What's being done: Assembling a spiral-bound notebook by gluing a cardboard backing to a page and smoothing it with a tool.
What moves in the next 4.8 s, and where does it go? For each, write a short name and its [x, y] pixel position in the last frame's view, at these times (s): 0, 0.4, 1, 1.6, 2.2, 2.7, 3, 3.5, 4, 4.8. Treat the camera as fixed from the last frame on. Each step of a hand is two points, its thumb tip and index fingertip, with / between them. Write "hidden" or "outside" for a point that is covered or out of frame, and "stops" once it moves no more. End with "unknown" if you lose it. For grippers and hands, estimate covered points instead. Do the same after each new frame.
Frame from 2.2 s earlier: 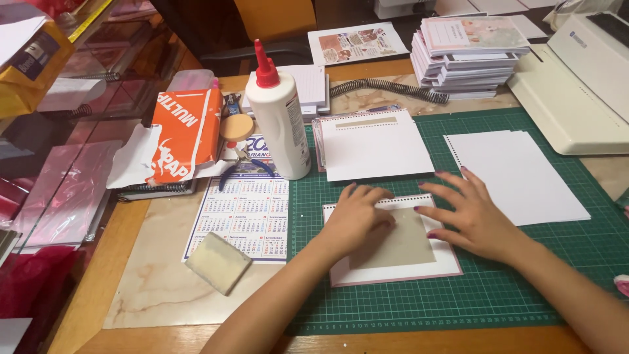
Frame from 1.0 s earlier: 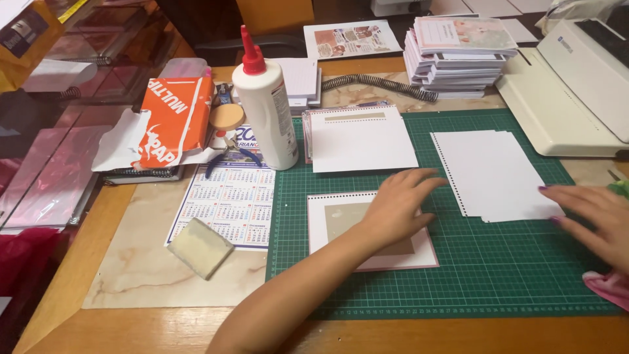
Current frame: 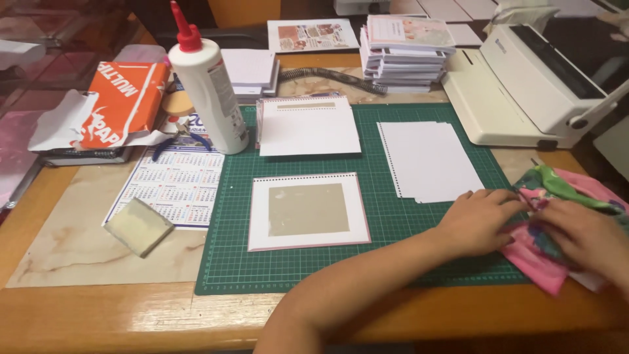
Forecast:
pink and green patterned cloth: [560, 224] [505, 159] [452, 167] [462, 173] [451, 181] [455, 160] [497, 148] [478, 147] [446, 155] [446, 155]
white hole-punched sheet: [309, 131] [309, 131] [309, 131] [309, 131] [309, 131] [309, 131] [309, 131] [309, 131] [311, 126] [330, 174]
left hand: [514, 240]/[529, 205] [528, 184]/[524, 100] [453, 108]/[479, 106] [470, 122]/[465, 128] [419, 131]/[425, 125] [440, 128]/[435, 124] [461, 111]/[468, 103] [333, 123]/[316, 145] [290, 153]/[296, 150] [252, 167]/[259, 153]
right hand: [544, 232]/[531, 218] [490, 108]/[494, 100] [480, 133]/[465, 116] [456, 147]/[462, 138] [442, 158]/[434, 143] [446, 148]/[475, 121] unknown

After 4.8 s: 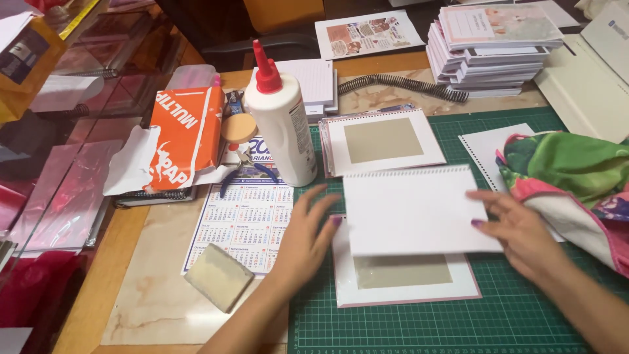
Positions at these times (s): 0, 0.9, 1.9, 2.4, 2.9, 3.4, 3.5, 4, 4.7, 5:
white hole-punched sheet: [415, 211] [408, 249] [405, 249] [400, 255] [398, 256] [399, 258] [398, 258] [399, 255] stops
left hand: [336, 218]/[339, 198] [348, 278]/[347, 238] [349, 276]/[346, 238] [346, 278]/[344, 240] [344, 279]/[344, 240] [344, 278]/[343, 241] [344, 278]/[344, 241] [346, 277]/[345, 240] [328, 240]/[317, 212] [318, 227]/[311, 208]
right hand: [475, 229]/[470, 195] [464, 260]/[456, 231] [462, 264]/[454, 234] [471, 249]/[466, 235] [454, 255]/[444, 225] [453, 256]/[443, 225] [453, 256]/[443, 225] [458, 254]/[453, 223] [472, 251]/[478, 223] [473, 249]/[481, 225]

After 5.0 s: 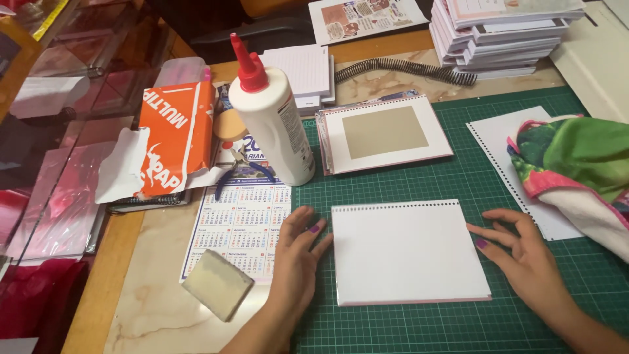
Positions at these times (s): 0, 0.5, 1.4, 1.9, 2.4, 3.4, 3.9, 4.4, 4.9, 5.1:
white hole-punched sheet: [408, 252] [405, 246] [406, 234] [403, 235] [404, 236] [405, 236] stops
pink-edged cardboard notebook cover: [415, 302] [411, 298] [413, 286] [410, 287] [411, 287] [412, 288] [414, 288] stops
left hand: [315, 229]/[308, 207] [352, 223]/[348, 202] [339, 203]/[345, 207] [336, 201]/[345, 206] [337, 201]/[342, 210] [336, 202]/[341, 209] [331, 199]/[335, 211] [329, 199]/[339, 206] [311, 190]/[334, 196] [316, 191]/[327, 202]
right hand: [482, 245]/[490, 219] [484, 241]/[493, 213] [452, 198]/[442, 189] [451, 198]/[439, 190] [452, 198]/[440, 190] [464, 192]/[455, 184] [466, 192]/[457, 185] [464, 194]/[454, 188] [465, 192]/[456, 187] [468, 191]/[459, 185]

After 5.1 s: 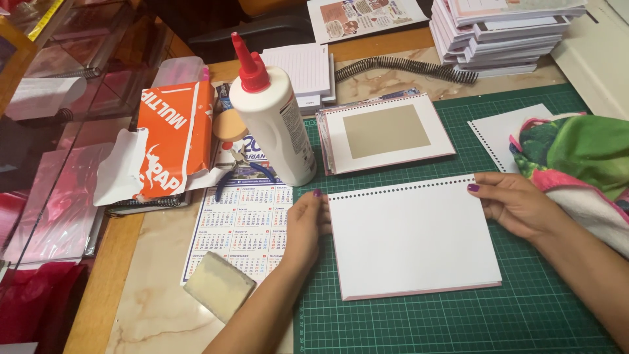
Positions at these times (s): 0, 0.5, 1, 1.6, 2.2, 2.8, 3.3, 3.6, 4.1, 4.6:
white hole-punched sheet: [413, 238] [408, 241] [407, 245] [405, 246] [403, 244] [404, 243] [408, 250] stops
left hand: [319, 192]/[330, 203] [341, 203]/[343, 211] [342, 204]/[347, 209] [341, 205]/[348, 209] [336, 204]/[340, 213] [329, 199]/[336, 213] [321, 202]/[334, 190] [334, 212]/[344, 198] [363, 221]/[360, 229] [327, 246]/[334, 225]
right hand: [471, 191]/[463, 184] [465, 194]/[456, 187] [415, 184]/[402, 162] [384, 200]/[356, 177] [453, 185]/[421, 160] [457, 187]/[426, 160] [456, 198]/[428, 177] [453, 194]/[435, 183] [430, 205]/[437, 212] [412, 216]/[395, 208]

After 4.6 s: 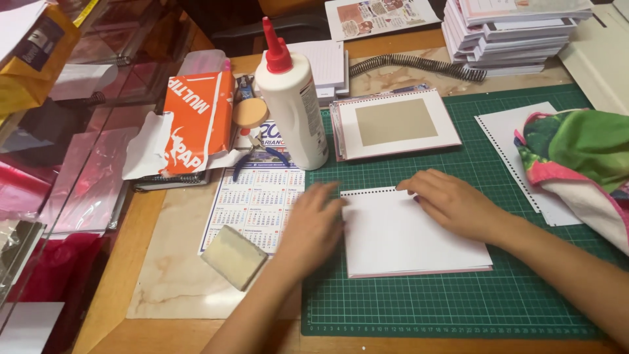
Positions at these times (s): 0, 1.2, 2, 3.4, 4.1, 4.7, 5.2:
beige smoothing block: [234, 258] [360, 212] [416, 171] [357, 184] [429, 170] [457, 152] [409, 190]
left hand: [338, 223]/[345, 204] [377, 225]/[364, 188] [442, 269]/[422, 224] [440, 272]/[416, 228] [438, 272]/[417, 230] [417, 226]/[410, 216] [388, 221]/[391, 188]
right hand: [419, 197]/[403, 190] [374, 187]/[354, 193] [426, 178]/[414, 161] [362, 187]/[354, 175] [436, 172]/[427, 160] [447, 134]/[433, 144] [428, 198]/[413, 187]

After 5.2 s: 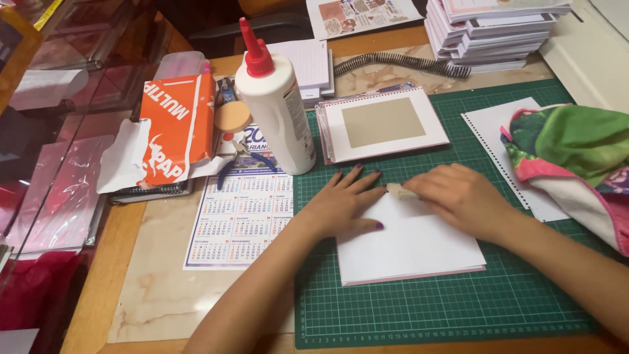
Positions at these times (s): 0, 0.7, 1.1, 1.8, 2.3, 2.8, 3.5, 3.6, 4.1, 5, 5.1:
beige smoothing block: [403, 193] [392, 208] [393, 227] [408, 254] [406, 242] [396, 216] [362, 205] [365, 217] [366, 207] [340, 215] [338, 221]
left hand: [383, 224]/[384, 190] [382, 250]/[377, 194] [382, 248]/[376, 194] [382, 249]/[377, 194] [380, 250]/[377, 191] [382, 249]/[377, 194] [353, 246]/[347, 200] [353, 245]/[346, 199] [347, 244]/[336, 190] [341, 247]/[331, 197] [341, 246]/[332, 197]
right hand: [422, 199]/[407, 189] [405, 214]/[395, 209] [408, 235]/[395, 230] [426, 253]/[409, 249] [418, 245]/[404, 236] [414, 220]/[399, 216] [381, 212]/[364, 206] [380, 223]/[364, 217] [380, 212]/[363, 203] [353, 219]/[340, 214] [353, 223]/[340, 220]

